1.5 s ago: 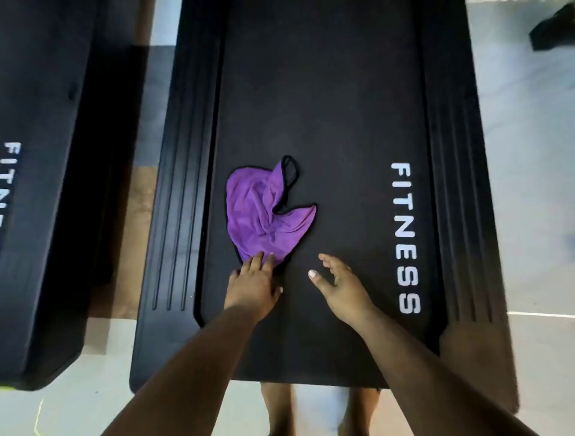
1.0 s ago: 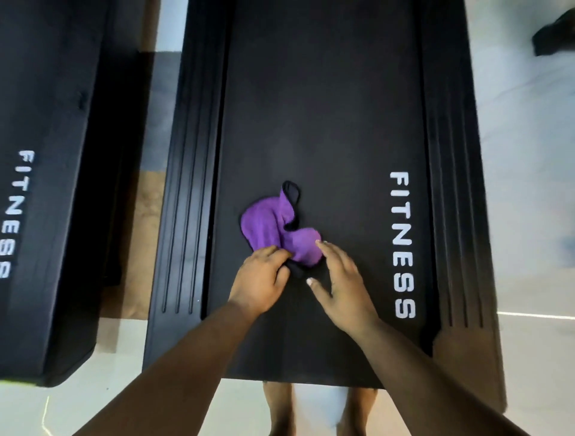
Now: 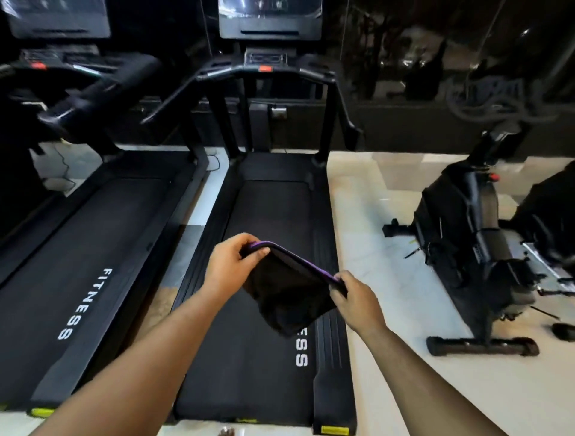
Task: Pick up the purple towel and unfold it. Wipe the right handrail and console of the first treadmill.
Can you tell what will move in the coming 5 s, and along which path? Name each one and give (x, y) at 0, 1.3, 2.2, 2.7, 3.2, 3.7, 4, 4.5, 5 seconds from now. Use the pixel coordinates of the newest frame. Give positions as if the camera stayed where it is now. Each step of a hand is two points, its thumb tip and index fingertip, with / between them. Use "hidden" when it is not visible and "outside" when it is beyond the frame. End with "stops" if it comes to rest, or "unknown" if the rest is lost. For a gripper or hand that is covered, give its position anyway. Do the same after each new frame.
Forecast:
purple towel with black backing: (289, 288) (423, 325) (456, 239) (418, 177) (358, 124) (354, 124) (352, 123) (353, 126) (361, 127)
left hand: (266, 250)/(261, 249) (418, 260)/(435, 246) (456, 226)/(435, 215) (411, 155)/(399, 157) (354, 116)/(351, 119) (353, 100)/(340, 97) (350, 97)/(340, 94) (354, 96)/(339, 93) (365, 100)/(347, 98)
right hand: (330, 289)/(333, 287) (466, 265)/(463, 265) (478, 213)/(482, 211) (430, 157)/(436, 148) (366, 102)/(366, 95) (356, 117)/(350, 107) (356, 114)/(349, 105) (351, 122)/(351, 108) (362, 123)/(365, 111)

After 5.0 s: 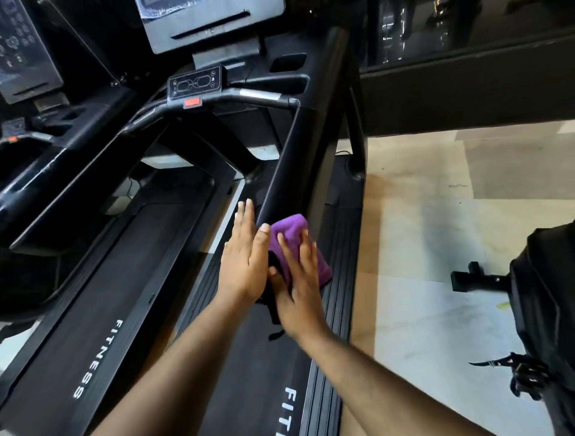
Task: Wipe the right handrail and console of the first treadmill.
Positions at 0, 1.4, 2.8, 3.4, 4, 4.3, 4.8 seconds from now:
purple towel with black backing: (295, 249) (296, 204) (297, 160) (308, 161) (302, 186) (304, 155) (312, 136)
left hand: (262, 226)/(249, 199) (277, 227)/(246, 201) (301, 224)/(256, 196) (308, 221)/(265, 186) (306, 214)/(260, 181) (311, 186)/(263, 162) (323, 160)/(276, 136)
right hand: (269, 269)/(281, 234) (287, 207)/(288, 180) (276, 156)/(274, 141) (290, 169)/(297, 149) (285, 194)/(295, 167) (276, 166)/(282, 141) (294, 153)/(291, 131)

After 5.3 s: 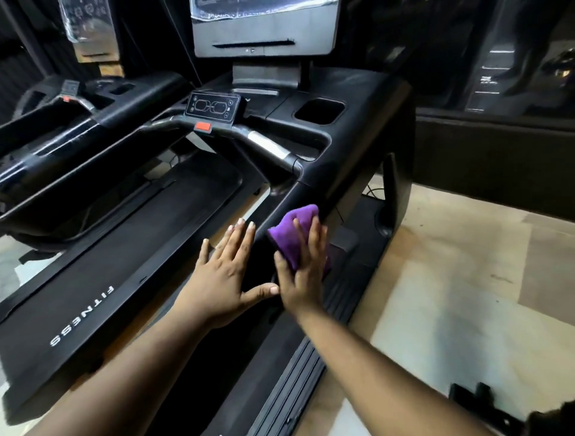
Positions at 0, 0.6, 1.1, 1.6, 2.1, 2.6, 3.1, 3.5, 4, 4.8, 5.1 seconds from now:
purple towel with black backing: (297, 237) (295, 229) (220, 304) (220, 337) (263, 273) (312, 194) (330, 169) (337, 168) (363, 147) (358, 126) (350, 137)
left hand: (277, 286)/(250, 222) (236, 361)/(216, 275) (137, 418)/(109, 319) (171, 417)/(162, 313) (238, 325)/(218, 250) (308, 236)/(280, 186) (331, 200)/(297, 158) (335, 196)/(303, 155) (350, 176)/(319, 140) (348, 161)/(305, 134) (339, 160)/(293, 137)
right hand: (277, 250)/(298, 220) (272, 227)/(289, 200) (181, 322)/(202, 279) (182, 349)/(228, 303) (235, 290)/(261, 251) (291, 209)/(301, 177) (316, 178)/(327, 151) (318, 177)/(337, 148) (348, 149)/(380, 128) (346, 145)/(338, 119) (329, 146)/(326, 124)

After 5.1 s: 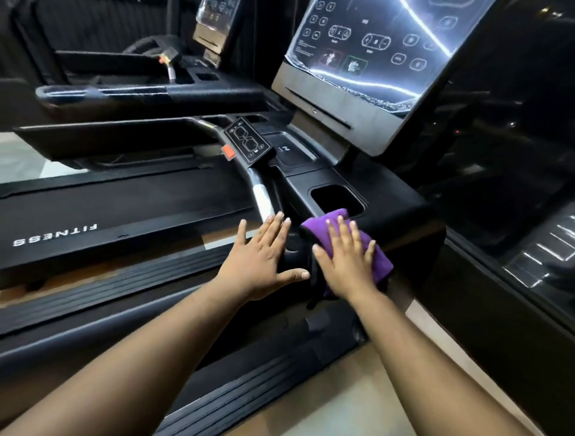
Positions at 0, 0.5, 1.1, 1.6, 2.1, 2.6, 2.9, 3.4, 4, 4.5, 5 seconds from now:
purple towel with black backing: (343, 249) (303, 254) (319, 257) (368, 234) (370, 203) (341, 215) (357, 229) (314, 258) (277, 227) (264, 218) (273, 230)
left hand: (307, 272)/(286, 217) (271, 288)/(245, 227) (270, 282)/(245, 223) (317, 267)/(288, 214) (345, 247)/(309, 202) (346, 247)/(302, 196) (331, 258)/(288, 207) (290, 279)/(246, 219) (287, 270)/(236, 218) (289, 272)/(234, 217) (290, 277)/(239, 215)
right hand: (314, 247)/(330, 221) (270, 254)/(278, 222) (294, 259)/(299, 229) (347, 229)/(355, 204) (352, 198)/(358, 177) (318, 215)/(312, 192) (338, 241)/(324, 214) (297, 279)/(285, 247) (260, 232)/(254, 206) (253, 226)/(242, 213) (272, 247)/(261, 226)

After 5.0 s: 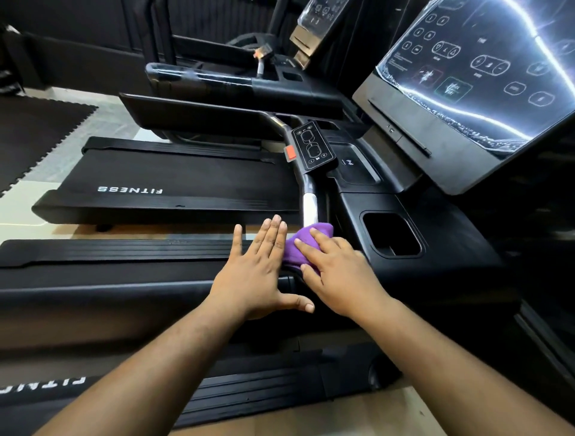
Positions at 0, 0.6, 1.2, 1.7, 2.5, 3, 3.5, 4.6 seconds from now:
purple towel with black backing: (311, 246) (397, 255) (424, 232) (384, 208) (426, 264) (419, 266) (414, 239) (417, 256)
left hand: (314, 303)/(280, 221) (364, 286)/(341, 224) (395, 265)/(361, 212) (398, 264)/(356, 199) (405, 275)/(364, 206) (400, 285)/(363, 211) stops
right hand: (304, 264)/(299, 238) (384, 261)/(384, 234) (417, 230)/(418, 209) (367, 204)/(366, 185) (397, 264)/(387, 238) (381, 256)/(397, 257) (411, 238)/(396, 216) (407, 267)/(390, 246)

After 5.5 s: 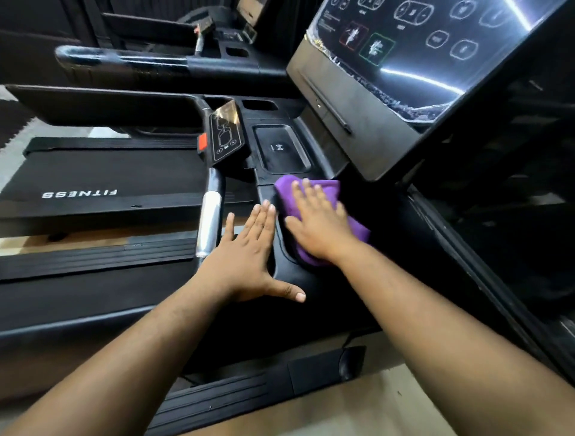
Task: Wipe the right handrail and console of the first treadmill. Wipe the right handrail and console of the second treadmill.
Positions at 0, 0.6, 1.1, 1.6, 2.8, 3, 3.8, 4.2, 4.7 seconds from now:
purple towel with black backing: (316, 216) (319, 253) (304, 281) (274, 297) hidden hidden hidden outside outside
left hand: (303, 295)/(271, 205) (272, 308)/(242, 223) (230, 333)/(203, 245) (209, 353)/(187, 263) unknown
right hand: (288, 217)/(297, 181) (328, 250)/(313, 228) (268, 297)/(272, 254) (234, 310)/(242, 273) outside outside unknown

